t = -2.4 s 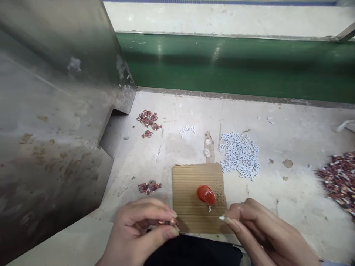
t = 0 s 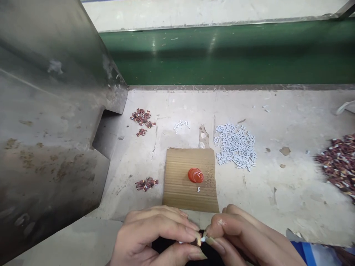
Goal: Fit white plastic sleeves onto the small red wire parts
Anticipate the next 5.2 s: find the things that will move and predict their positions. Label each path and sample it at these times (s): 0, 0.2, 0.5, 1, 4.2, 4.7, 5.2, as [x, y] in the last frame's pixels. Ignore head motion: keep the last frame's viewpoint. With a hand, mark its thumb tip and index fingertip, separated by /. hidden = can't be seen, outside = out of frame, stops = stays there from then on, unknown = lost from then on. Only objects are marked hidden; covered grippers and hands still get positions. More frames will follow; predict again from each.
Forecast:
small red wire part: [197, 240] [198, 243] [200, 244] [192, 229] hidden hidden hidden
white plastic sleeve: hidden hidden hidden hidden [238, 237] [218, 201] [206, 180]
left hand: [201, 249]/[209, 241] [207, 254]/[208, 245] [204, 259]/[205, 252] [183, 243]/[182, 225] unknown

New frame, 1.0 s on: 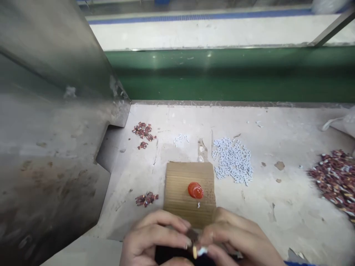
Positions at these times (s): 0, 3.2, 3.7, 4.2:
white plastic sleeve: hidden [239, 259] [218, 218] [206, 196]
right hand: [209, 240]/[204, 249] [243, 243]/[239, 250] unknown

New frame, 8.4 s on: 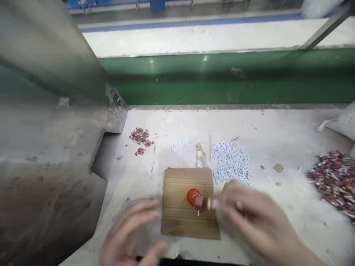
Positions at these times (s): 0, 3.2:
left hand: [158, 232]/[155, 216] [168, 238]/[174, 219]
right hand: [217, 195]/[214, 204] [210, 227]/[207, 236]

